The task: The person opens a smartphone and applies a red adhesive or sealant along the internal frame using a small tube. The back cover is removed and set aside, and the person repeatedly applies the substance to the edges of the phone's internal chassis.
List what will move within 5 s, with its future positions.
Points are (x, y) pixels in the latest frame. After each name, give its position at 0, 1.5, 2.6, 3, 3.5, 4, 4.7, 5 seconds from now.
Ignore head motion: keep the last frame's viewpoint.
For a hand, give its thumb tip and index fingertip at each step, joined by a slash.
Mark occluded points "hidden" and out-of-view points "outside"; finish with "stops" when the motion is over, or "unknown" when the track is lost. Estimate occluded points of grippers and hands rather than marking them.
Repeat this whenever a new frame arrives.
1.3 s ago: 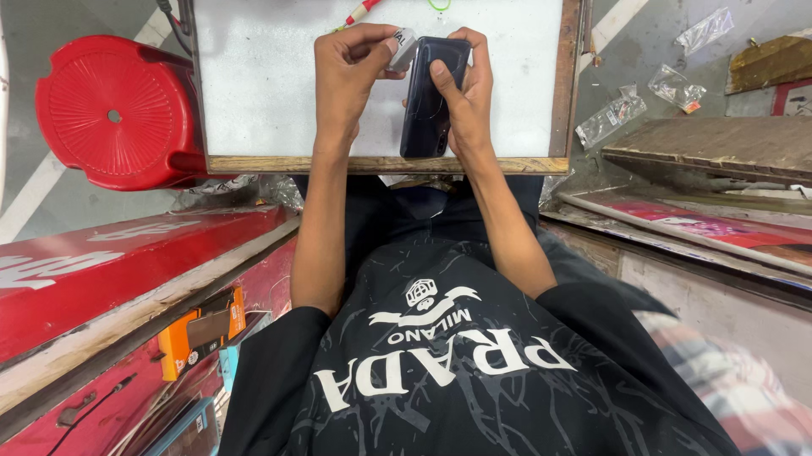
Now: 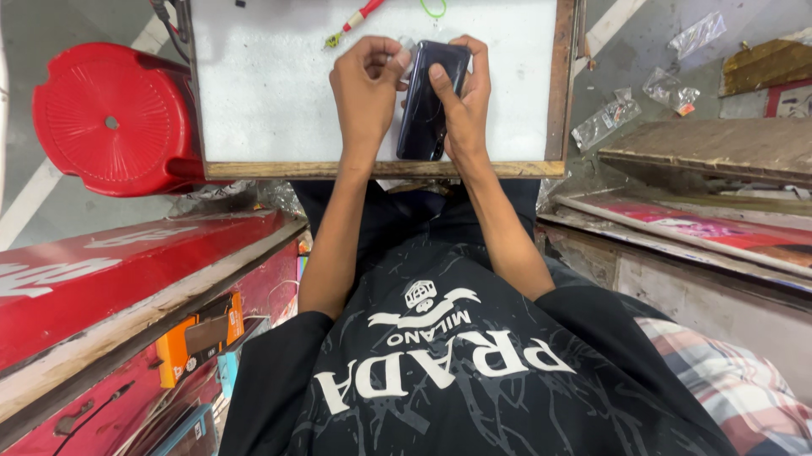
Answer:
dark smartphone body: (430, 100) (430, 94) (468, 61) (466, 58) (467, 53) (436, 91) (432, 81) (428, 84)
dark phone back cover: (430, 100) (430, 94) (468, 61) (466, 58) (467, 53) (436, 91) (432, 81) (428, 84)
clear plastic pry pick: (406, 51) (401, 61) (413, 105) (408, 104) (412, 99) (382, 56) (379, 33) (379, 31)
left hand: (406, 50)/(403, 49) (410, 61)/(403, 64) (418, 101)/(416, 98) (413, 100)/(411, 98) (415, 94)/(415, 91) (395, 63)/(390, 57) (382, 28)/(384, 25) (386, 32)/(386, 29)
right hand: (432, 63)/(450, 37) (427, 57)/(447, 34) (482, 24)/(503, 6) (492, 25)/(509, 13) (505, 28)/(525, 25) (438, 103)/(426, 38) (424, 72)/(445, 4) (424, 70)/(455, 11)

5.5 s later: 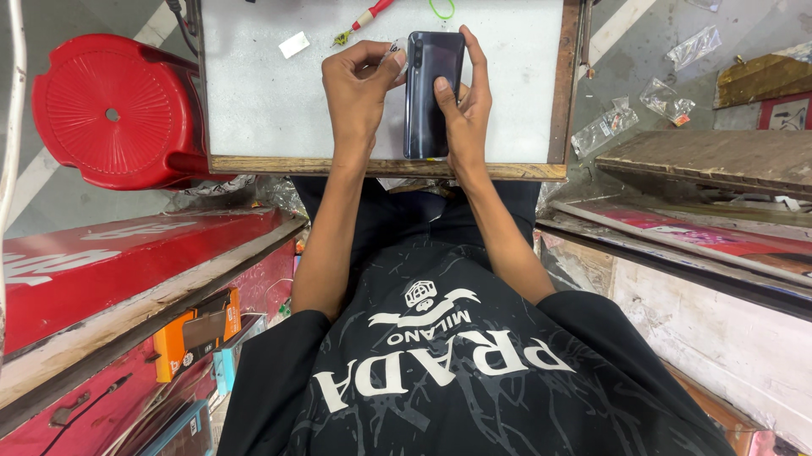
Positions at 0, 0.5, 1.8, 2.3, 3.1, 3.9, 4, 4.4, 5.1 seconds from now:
dark smartphone body: (433, 95) (444, 84) (440, 67) (409, 65) (422, 107) (420, 116) stops
dark phone back cover: (434, 95) (445, 84) (475, 75) (463, 73) (453, 26) (419, 48) stops
red precision screwdriver with white cap: (368, 15) (368, 15) (368, 15) (368, 15) (368, 15) (369, 7) (370, 5) (383, 46) (434, 75)
clear plastic pry pick: (396, 52) (409, 84) (308, 66) stops
left hand: (402, 53)/(402, 52) (415, 84)/(413, 79) (312, 72)/(308, 53) (401, 91)/(394, 65) (395, 97)/(403, 79) (360, 12)/outside (357, 9)/(355, 3) (393, 61)/(354, 19) (437, 93)/(423, 56)
right hand: (433, 80)/(466, 32) (449, 70)/(482, 26) (479, 72)/(450, 41) (492, 58)/(452, 52) (468, 30)/(486, 8) (460, 41)/(478, 15) (459, 41)/(482, 10) (448, 154)/(459, 81) (444, 147)/(467, 78)

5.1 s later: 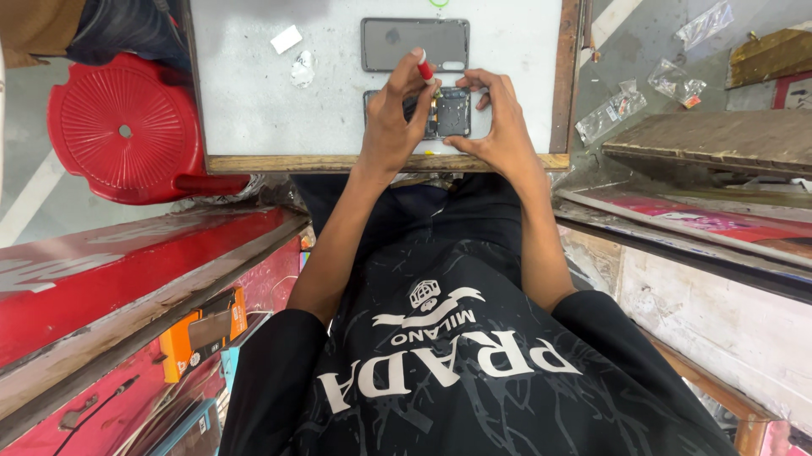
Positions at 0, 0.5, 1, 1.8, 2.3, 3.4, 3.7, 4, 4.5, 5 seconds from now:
red precision screwdriver with white cap: (426, 72) (436, 77) (452, 77) (441, 74) (448, 77) (435, 74) (437, 69) (439, 69) (435, 71) (439, 77)
left hand: (436, 88)/(419, 51) (437, 94)/(431, 55) (439, 105)/(454, 72) (454, 81)/(445, 50) (456, 86)/(452, 53) (457, 75)/(436, 45) (458, 71)/(438, 37) (453, 78)/(436, 43) stops
right hand: (445, 143)/(466, 72) (444, 143)/(468, 72) (445, 142)/(468, 70) (456, 114)/(462, 79) (459, 106)/(456, 89) stops

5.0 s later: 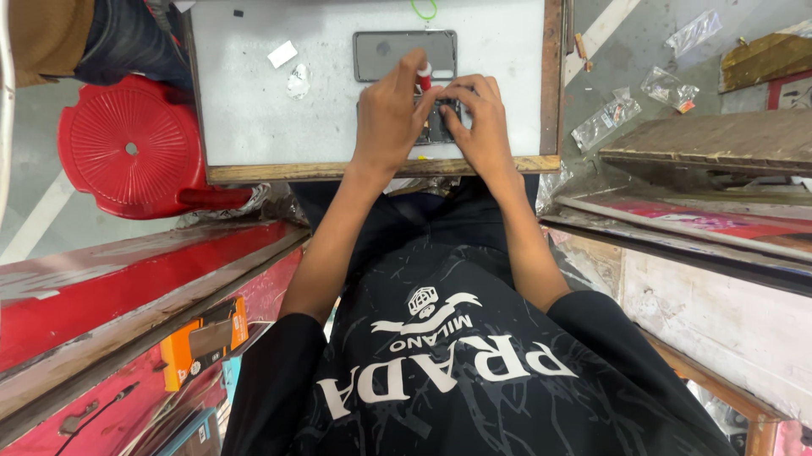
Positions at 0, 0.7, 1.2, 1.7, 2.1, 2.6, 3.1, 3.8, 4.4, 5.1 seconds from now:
red precision screwdriver with white cap: (425, 82) (426, 80) (416, 92) (417, 103) (434, 115) (434, 112) (440, 111) (426, 112) stops
left hand: (441, 85)/(424, 53) (438, 94)/(421, 58) (429, 107)/(407, 71) (429, 115)/(409, 83) (434, 127)/(438, 91) (438, 119)/(438, 84) (439, 122)/(443, 89) (440, 120)/(425, 88) (437, 117)/(419, 88) (440, 121)/(415, 88)
right hand: (443, 111)/(439, 95) (445, 110)/(439, 97) (440, 106)/(436, 92) (438, 119)/(438, 92) (441, 118)/(441, 91) (442, 117)/(441, 92) (444, 117)/(441, 91) (440, 116)/(438, 90) (437, 125)/(437, 94) (437, 126)/(436, 91)

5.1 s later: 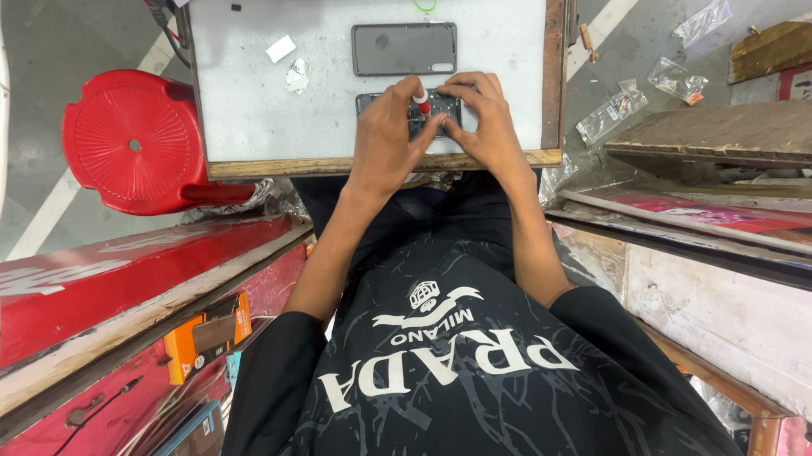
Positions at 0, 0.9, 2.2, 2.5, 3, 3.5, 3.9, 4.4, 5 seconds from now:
red precision screwdriver with white cap: (424, 106) (419, 103) (422, 103) (417, 98) (408, 100) (403, 109) (409, 111) (435, 121) (436, 119)
left hand: (443, 119)/(419, 85) (433, 113)/(414, 77) (431, 107)/(414, 84) (423, 109)/(408, 78) (419, 110)/(394, 83) (414, 119)/(388, 94) (420, 124)/(398, 96) (432, 131)/(437, 102) (437, 130)/(440, 96)
right hand: (441, 123)/(439, 89) (438, 123)/(436, 89) (440, 128)/(434, 112) (436, 130)/(433, 110) (428, 125)/(432, 113) (427, 75)/(422, 66) (416, 44)/(417, 29) (454, 108)/(448, 91) (451, 114)/(448, 94)

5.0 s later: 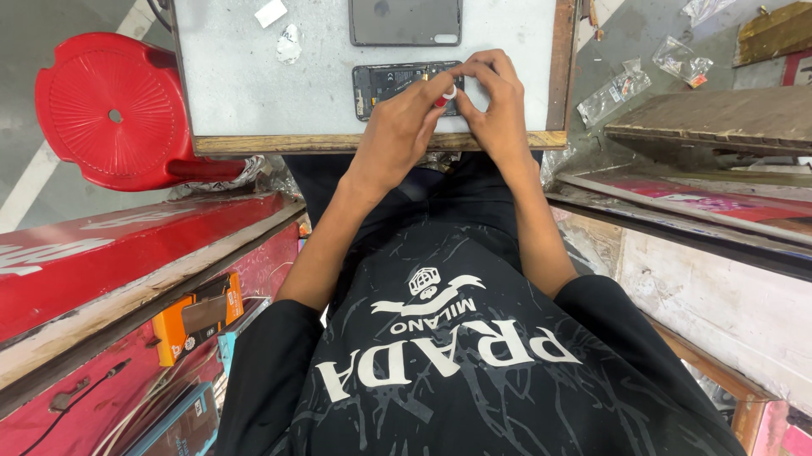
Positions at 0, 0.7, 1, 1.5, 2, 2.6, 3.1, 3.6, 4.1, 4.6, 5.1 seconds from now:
left hand: (443, 110)/(448, 74) (426, 114)/(438, 82) (440, 121)/(435, 94) (439, 110)/(441, 72) (445, 102)/(432, 63) (442, 103)/(425, 67) (438, 104)/(430, 65) (438, 101)/(425, 66) (441, 109)/(431, 66) (444, 107)/(442, 68) (448, 106)/(424, 68)
right hand: (457, 94)/(455, 71) (456, 92)/(453, 70) (454, 92)/(453, 70) (454, 94)/(455, 70) (455, 92)/(455, 70) (456, 91)/(457, 69) (456, 92)/(457, 70) (455, 94)/(456, 72) (455, 93)/(455, 71) (453, 92)/(455, 70) (444, 109)/(445, 92)

